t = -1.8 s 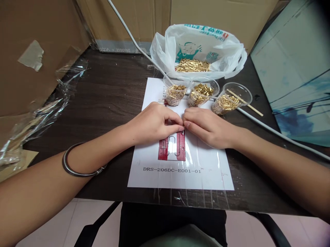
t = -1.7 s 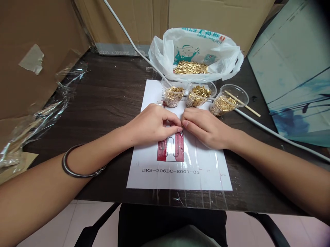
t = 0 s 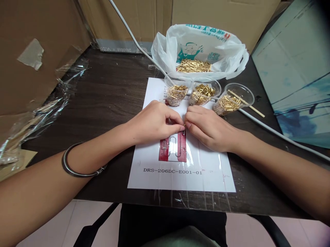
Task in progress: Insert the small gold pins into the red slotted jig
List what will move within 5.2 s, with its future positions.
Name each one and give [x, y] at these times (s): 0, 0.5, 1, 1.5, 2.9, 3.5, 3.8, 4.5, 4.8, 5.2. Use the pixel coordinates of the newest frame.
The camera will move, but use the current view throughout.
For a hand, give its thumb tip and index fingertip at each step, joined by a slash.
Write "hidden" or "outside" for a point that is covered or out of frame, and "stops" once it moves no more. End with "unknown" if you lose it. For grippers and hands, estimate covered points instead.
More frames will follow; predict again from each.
crumpled white tissue: hidden hidden hidden hidden hidden hidden [245, 67] [204, 58] [188, 61] [177, 75]
thin gold pin: hidden hidden hidden hidden [185, 114] [187, 113] [213, 73] hidden hidden hidden
left hand: [182, 128]/[184, 130] [182, 127]/[183, 131] [181, 127]/[181, 132] [179, 127]/[179, 132] [181, 117]/[181, 117] [185, 116]/[184, 117] [187, 123]/[185, 124] [185, 124]/[183, 127] stops
right hand: [188, 125]/[191, 131] [188, 127]/[190, 132] [187, 127]/[190, 132] [187, 128]/[189, 132] [193, 119]/[191, 117] [192, 120]/[189, 118] [216, 75]/[215, 73] [196, 67]/[202, 64] [178, 77]/[178, 74] [175, 88]/[174, 84]

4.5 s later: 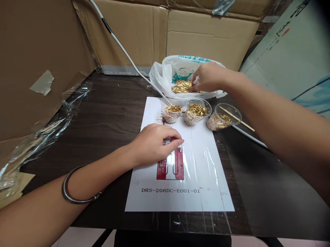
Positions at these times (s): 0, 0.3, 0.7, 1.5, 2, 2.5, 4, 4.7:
crumpled white tissue: [196, 80] [182, 87] [174, 97] [177, 91] [198, 110] hidden [197, 148] [204, 139]
thin gold pin: hidden hidden hidden [165, 100] [174, 118] [182, 126] [179, 139] [183, 138]
left hand: [182, 142]/[181, 144] [182, 142]/[180, 146] [181, 142]/[180, 146] [182, 143]/[181, 145] [178, 124]/[182, 122] [180, 127]/[182, 133] [178, 136]/[170, 145] [180, 139]/[180, 139]
right hand: [190, 88]/[196, 85] [174, 100]/[174, 97] [172, 108]/[171, 104] [172, 100]/[169, 102] [180, 120]/[178, 120] [200, 106]/[197, 105] [184, 149]/[182, 147] [187, 140]/[187, 140]

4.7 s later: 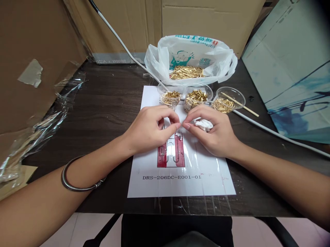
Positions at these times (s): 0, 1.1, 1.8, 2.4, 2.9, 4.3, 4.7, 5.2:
crumpled white tissue: [204, 125] [199, 125] [198, 126] [189, 129] [184, 131] hidden [189, 125] [184, 128]
left hand: [178, 126]/[178, 127] [178, 134]/[179, 132] [178, 135]/[179, 133] stops
right hand: [185, 127]/[186, 127] [182, 129]/[181, 130] [181, 131]/[180, 131] [185, 131]/[188, 136] [185, 126]/[191, 135] [185, 120]/[180, 125] [188, 130]/[183, 129] [188, 124]/[195, 135]

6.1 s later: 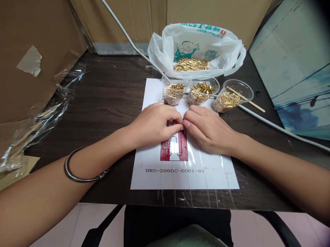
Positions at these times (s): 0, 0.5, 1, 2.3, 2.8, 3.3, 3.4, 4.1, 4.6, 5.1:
crumpled white tissue: [185, 122] [187, 121] [186, 122] [192, 121] stops

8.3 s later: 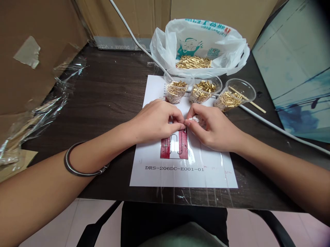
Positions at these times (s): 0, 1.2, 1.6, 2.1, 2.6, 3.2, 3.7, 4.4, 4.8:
crumpled white tissue: [196, 120] [195, 121] [193, 121] [194, 122] [236, 106] [254, 82] [252, 81] [206, 120] [207, 120]
right hand: [188, 124]/[189, 125] [188, 125]/[189, 126] [187, 125]/[189, 126] [187, 125]/[188, 126] [213, 100]/[224, 109] [230, 94]/[230, 92] [234, 93]/[233, 92] [194, 124]/[188, 128] [194, 124]/[188, 125]

